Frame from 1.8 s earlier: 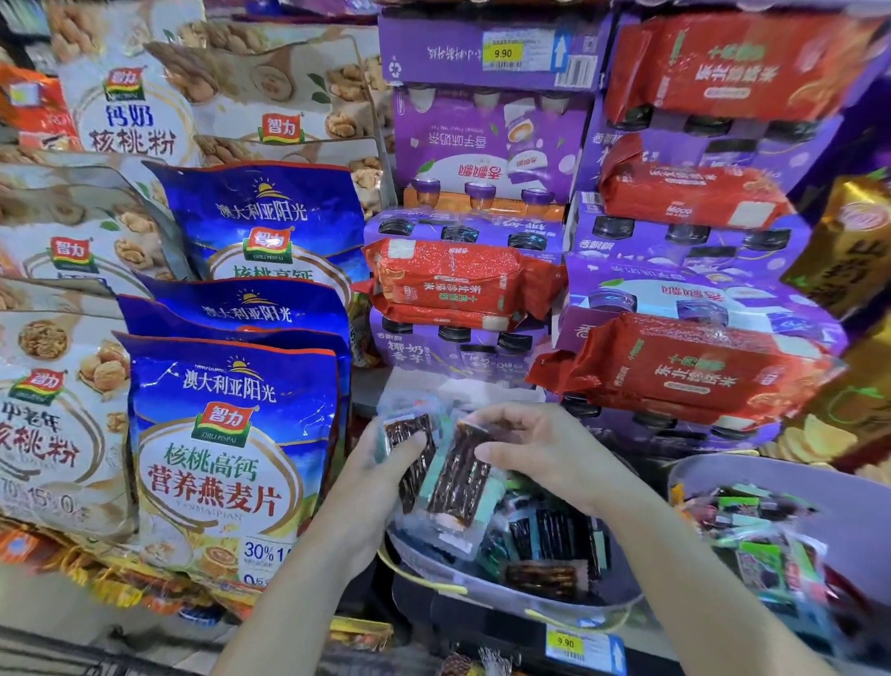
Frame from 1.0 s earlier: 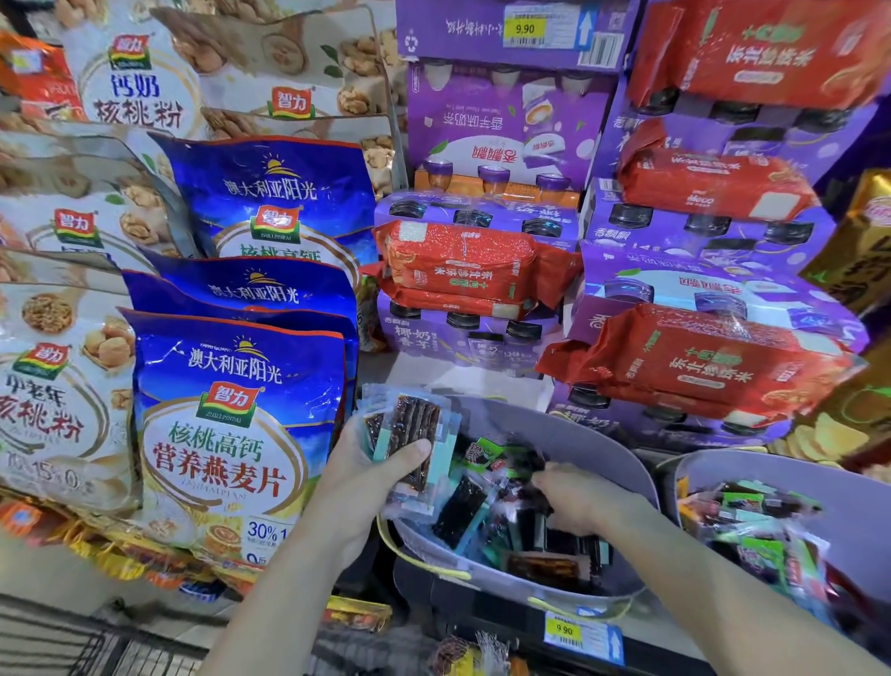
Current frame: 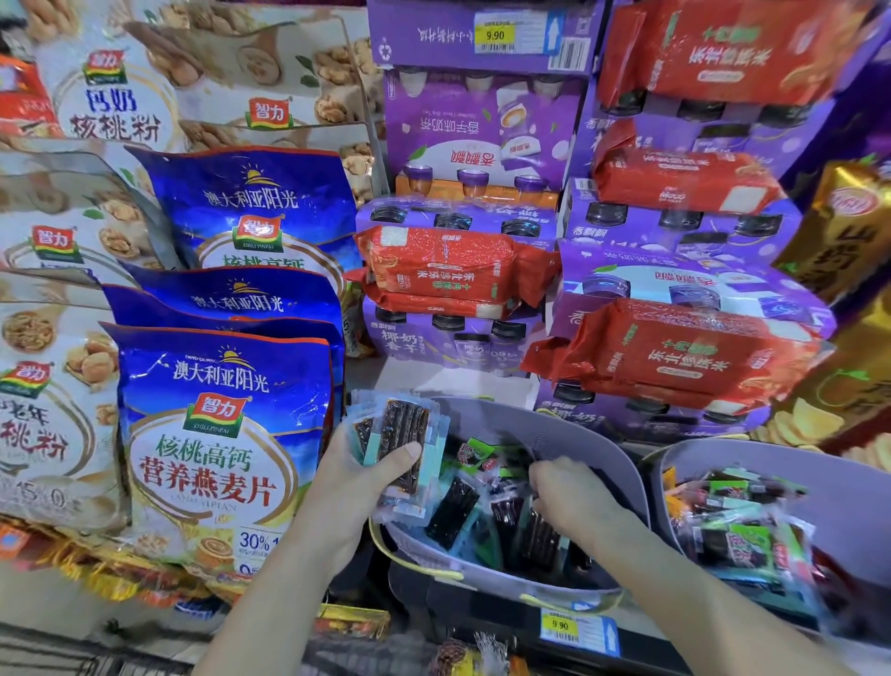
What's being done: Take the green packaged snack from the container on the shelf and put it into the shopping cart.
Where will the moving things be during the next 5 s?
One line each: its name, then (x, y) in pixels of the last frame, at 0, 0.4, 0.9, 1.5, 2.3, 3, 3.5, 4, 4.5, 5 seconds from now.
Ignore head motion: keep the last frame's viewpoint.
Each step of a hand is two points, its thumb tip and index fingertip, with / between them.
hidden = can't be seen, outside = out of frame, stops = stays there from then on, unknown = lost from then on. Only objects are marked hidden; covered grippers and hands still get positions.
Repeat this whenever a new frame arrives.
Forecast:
bunch of green snack packets: (398, 446) (397, 447) (423, 448) (381, 446) (377, 447) (346, 462) outside hidden outside outside
green-edged dark snack packet: hidden hidden hidden (468, 491) (464, 485) (475, 439) (297, 564) outside outside outside
left hand: (418, 444)/(397, 427) (422, 442)/(395, 422) (447, 431)/(422, 396) (406, 460)/(370, 415) (397, 456)/(364, 425) (370, 469)/(312, 425) outside/(60, 621) unknown
right hand: (546, 493)/(541, 487) (520, 487)/(520, 484) (481, 441)/(478, 429) (454, 467)/(459, 464) (466, 488)/(492, 481) (473, 438)/(458, 429) (323, 524)/(290, 523) outside outside outside

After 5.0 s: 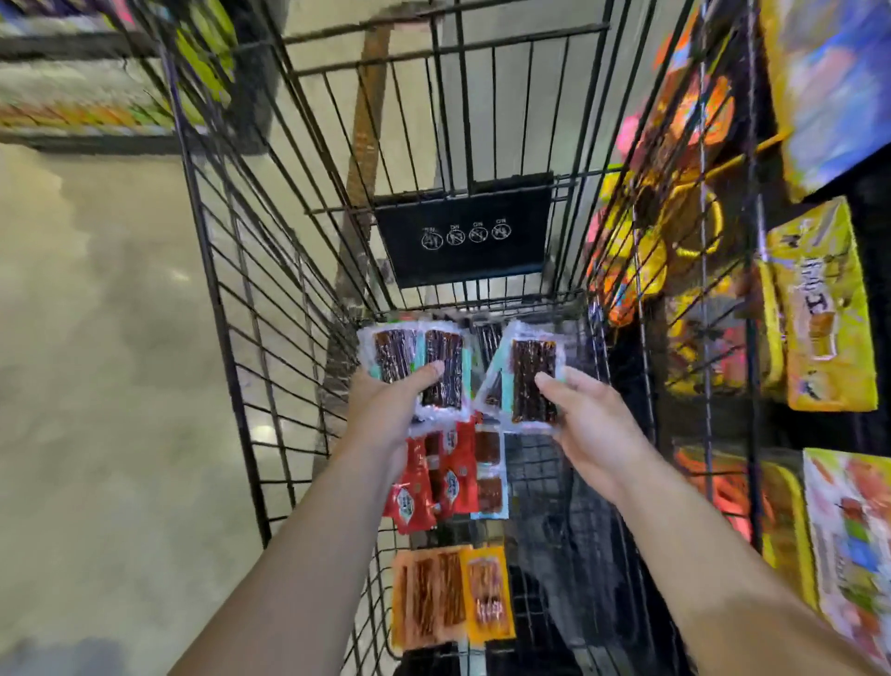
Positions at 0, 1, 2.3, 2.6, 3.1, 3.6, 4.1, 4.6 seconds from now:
bunch of green snack packets: (418, 367) (428, 340) (399, 412) (399, 412) hidden hidden hidden hidden
green-edged dark snack packet: (533, 376) (501, 338) hidden hidden hidden hidden hidden hidden
left hand: (444, 365)/(379, 352) (452, 346)/(403, 332) unknown
right hand: (532, 380)/(520, 371) (501, 353)/(517, 335) unknown

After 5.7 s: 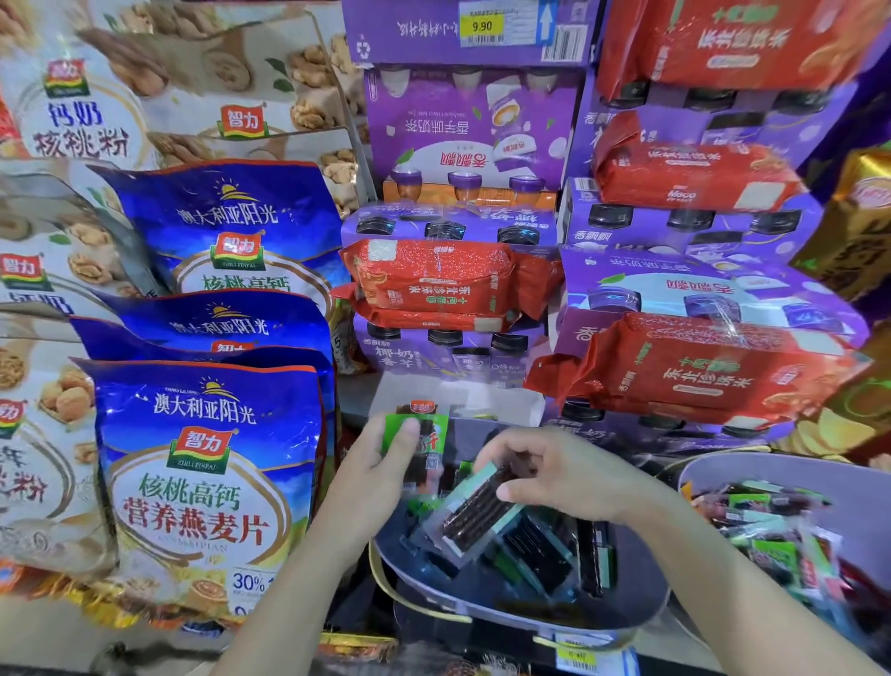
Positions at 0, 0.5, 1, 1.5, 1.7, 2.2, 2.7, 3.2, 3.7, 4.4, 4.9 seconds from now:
bunch of green snack packets: (418, 446) (396, 457) (395, 455) (404, 459) (440, 467) (424, 461) (408, 450) (440, 452) (412, 452) stops
orange snack packet: hidden hidden hidden hidden hidden hidden hidden hidden hidden (539, 604) (508, 593)
left hand: (413, 416)/(421, 419) (396, 458)/(387, 436) (393, 451)/(380, 436) (406, 455)/(397, 428) (447, 461)/(433, 428) (429, 464)/(413, 430) (419, 455)/(405, 425) (463, 464)/(441, 425) (428, 463)/(405, 429) stops
right hand: (495, 490)/(475, 468) (448, 437)/(451, 434) (459, 543)/(464, 521) (488, 490)/(505, 489) (470, 452)/(480, 446) (518, 569)/(538, 543) (512, 508)/(532, 513) (480, 462)/(485, 471) (537, 597)/(528, 570) (529, 602)/(544, 599) (516, 603)/(519, 601)

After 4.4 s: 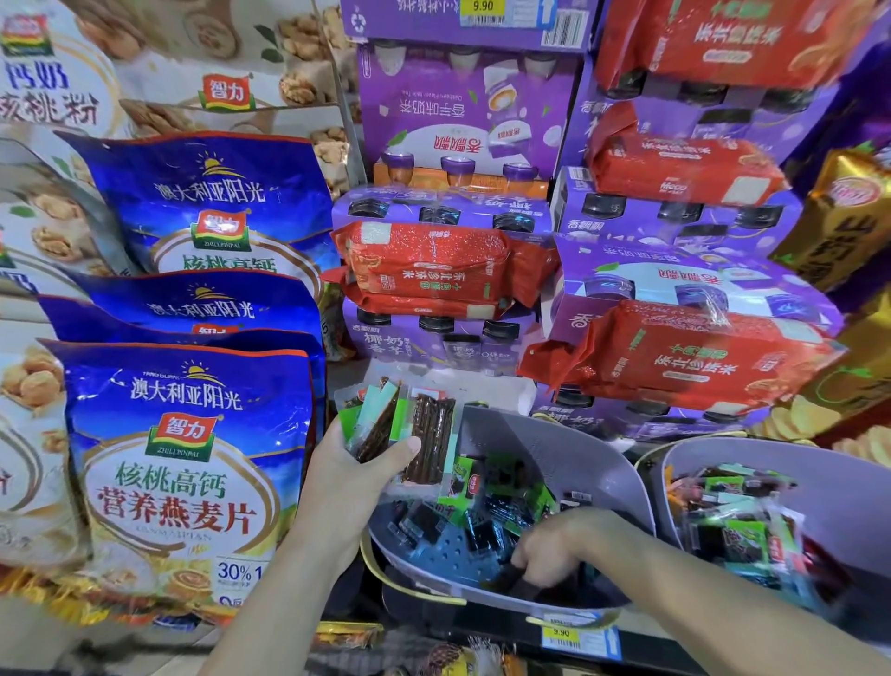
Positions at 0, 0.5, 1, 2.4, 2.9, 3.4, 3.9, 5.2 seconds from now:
bunch of green snack packets: (404, 435) (403, 437) (379, 439) hidden outside outside outside outside
orange snack packet: (526, 585) (497, 575) (494, 499) outside outside outside outside outside
left hand: (420, 446)/(396, 407) (420, 446)/(397, 410) (397, 449)/(372, 415) unknown
right hand: (517, 584)/(531, 581) (505, 585)/(507, 583) (497, 506)/(492, 504) outside outside outside outside outside

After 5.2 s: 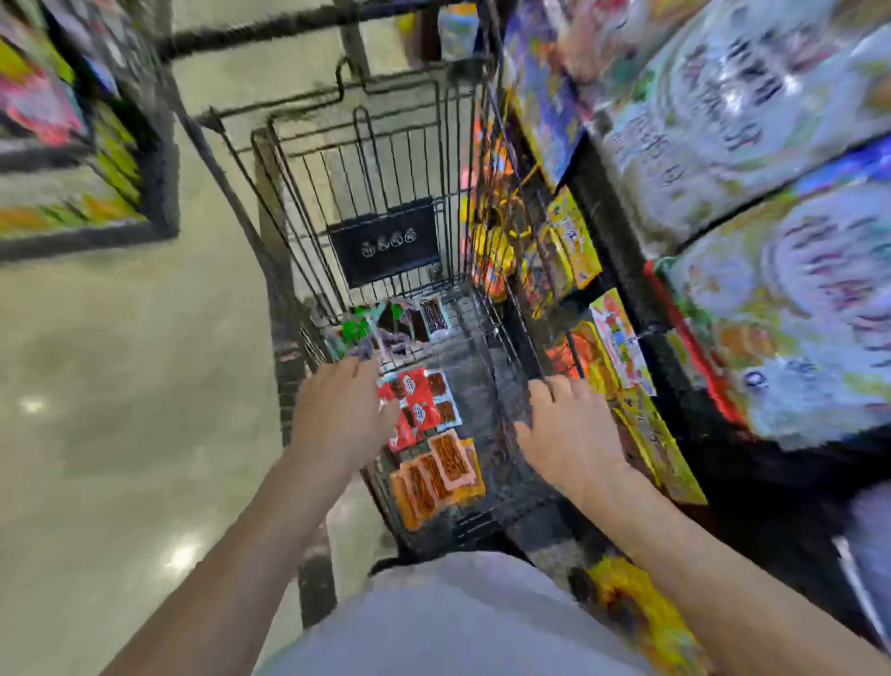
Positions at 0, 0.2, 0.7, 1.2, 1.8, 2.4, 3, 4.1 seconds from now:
left hand: (395, 395)/(374, 377) (414, 389)/(387, 370) (859, 487)/(821, 383) outside outside outside outside outside
right hand: (513, 419)/(536, 387) (582, 452)/(615, 409) outside outside outside outside outside outside

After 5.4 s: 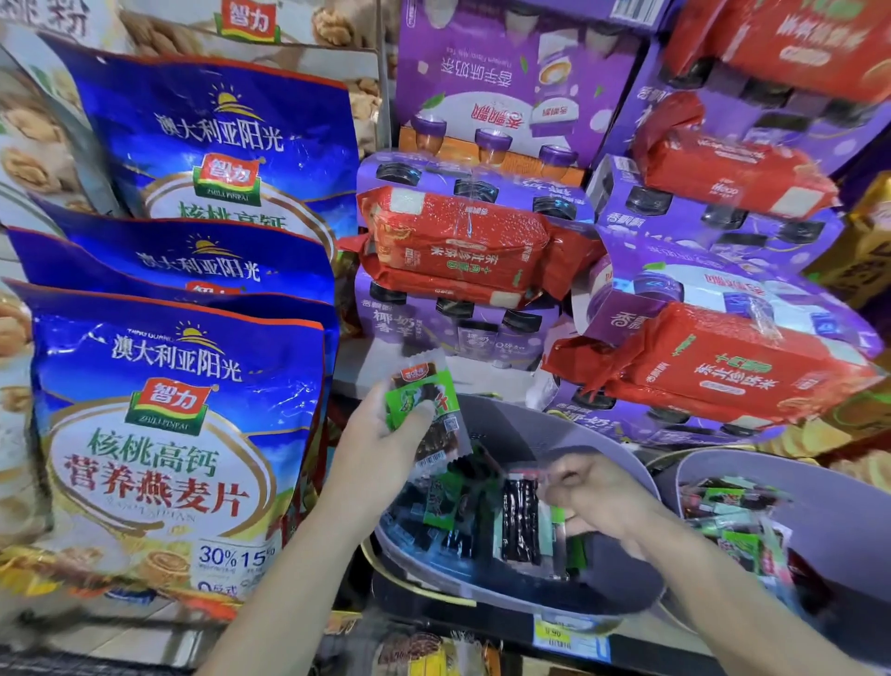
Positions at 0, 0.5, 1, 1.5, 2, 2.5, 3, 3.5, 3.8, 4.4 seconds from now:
bunch of green snack packets: (427, 415) (479, 465) (410, 418) (403, 418) (405, 418) (397, 430) (432, 439) (387, 424) stops
left hand: (432, 396)/(426, 370) (484, 413)/(482, 401) (435, 406)/(417, 380) (419, 408)/(410, 380) (420, 408)/(411, 381) (406, 410)/(398, 390) (461, 436)/(425, 402) (399, 419)/(368, 388) stops
right hand: (540, 495)/(544, 495) (520, 451)/(520, 446) (488, 492)/(484, 473) (438, 511)/(455, 473) (472, 519)/(461, 505) (549, 480)/(537, 456) (473, 460)/(475, 454) (463, 513)/(467, 477) (491, 514)/(464, 460) (506, 532)/(521, 507)

